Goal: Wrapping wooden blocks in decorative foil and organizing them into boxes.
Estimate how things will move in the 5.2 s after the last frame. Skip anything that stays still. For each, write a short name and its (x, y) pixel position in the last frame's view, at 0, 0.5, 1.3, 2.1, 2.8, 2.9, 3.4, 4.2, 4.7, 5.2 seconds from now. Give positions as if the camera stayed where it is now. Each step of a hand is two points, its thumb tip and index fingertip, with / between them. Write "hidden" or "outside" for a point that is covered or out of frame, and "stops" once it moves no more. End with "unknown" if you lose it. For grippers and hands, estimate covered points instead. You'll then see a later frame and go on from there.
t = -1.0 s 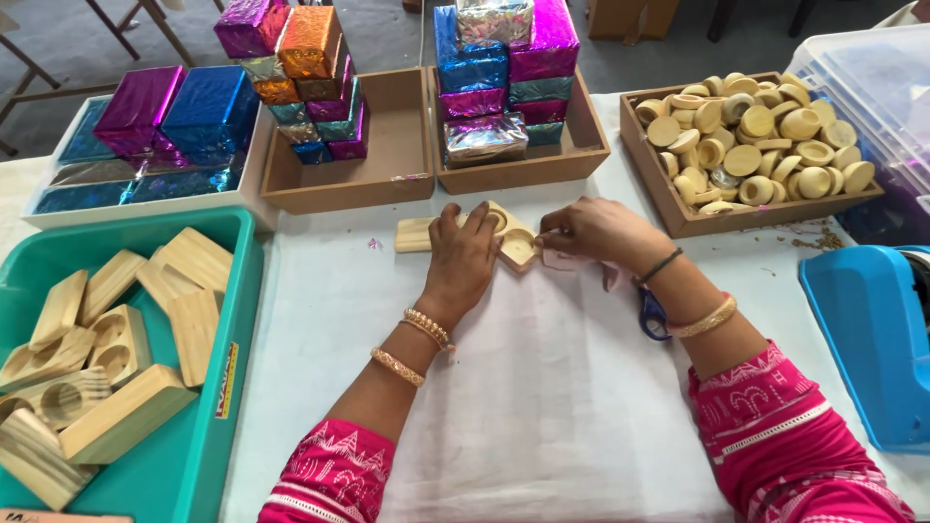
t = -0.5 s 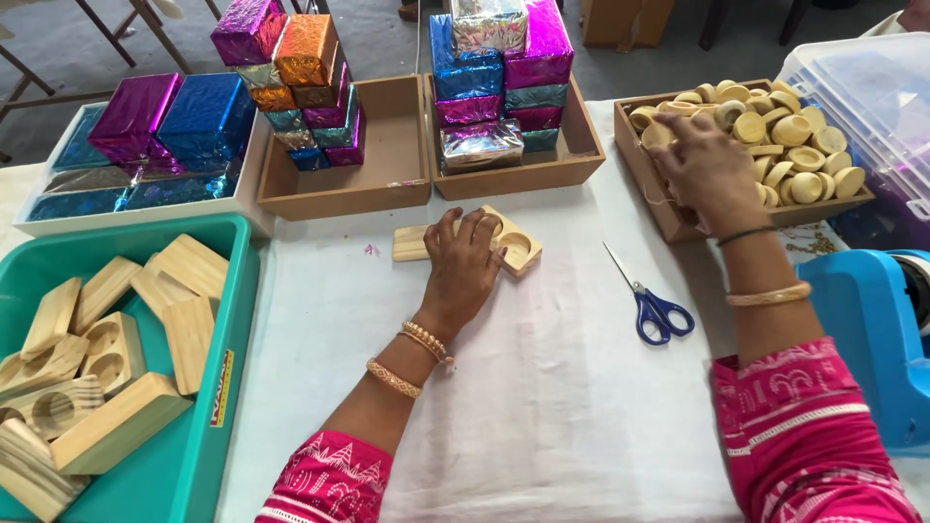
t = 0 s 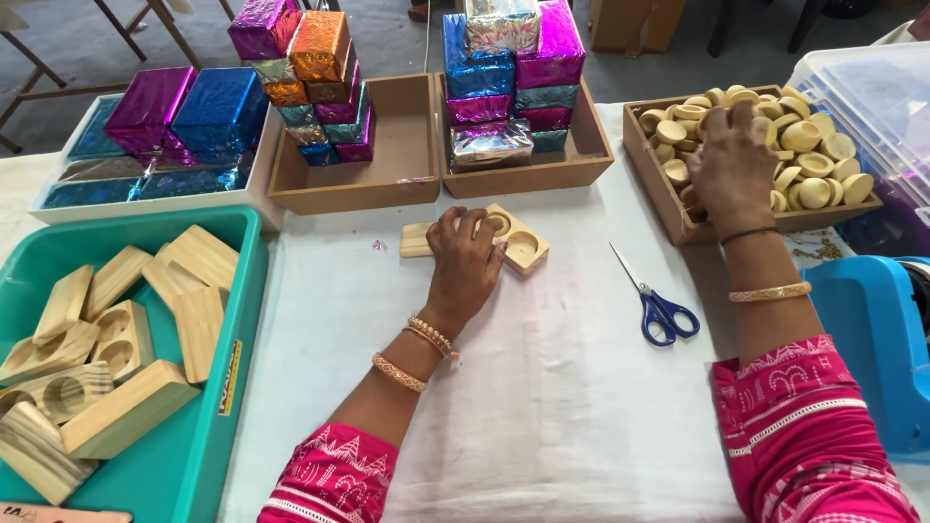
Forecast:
wooden block with two round holes: (516, 240) (513, 239) (512, 241) (513, 240) (514, 239) (514, 238) (508, 238) (500, 267) (506, 244) (509, 242)
flat wooden lid block: (420, 240) (420, 240) (420, 240) (420, 240) (434, 233) (435, 224) (456, 224) (497, 240) (492, 232) (476, 245)
small round wooden cup: hidden hidden (527, 212) (483, 229) (520, 247) (521, 246) (521, 246) hidden hidden hidden
pale pink cloth: hidden hidden (588, 264) (486, 231) (623, 251) (614, 254) (619, 252) (628, 249) stops
left hand: (504, 248)/(500, 226) (502, 245)/(500, 227) (525, 258)/(508, 205) (499, 238)/(482, 217) (518, 255)/(516, 230) (515, 254)/(516, 228) (466, 232)/(464, 206) (493, 249)/(478, 217) (484, 269)/(474, 217) (500, 255)/(470, 202)
right hand: (693, 154)/(709, 133) (660, 155)/(671, 132) (536, 212)/(542, 192) (493, 236)/(485, 212) (556, 200)/(564, 195) (550, 211)/(556, 206) (592, 209)/(599, 195) (511, 282)/(515, 258) (584, 241)/(599, 227) (538, 265)/(555, 259)

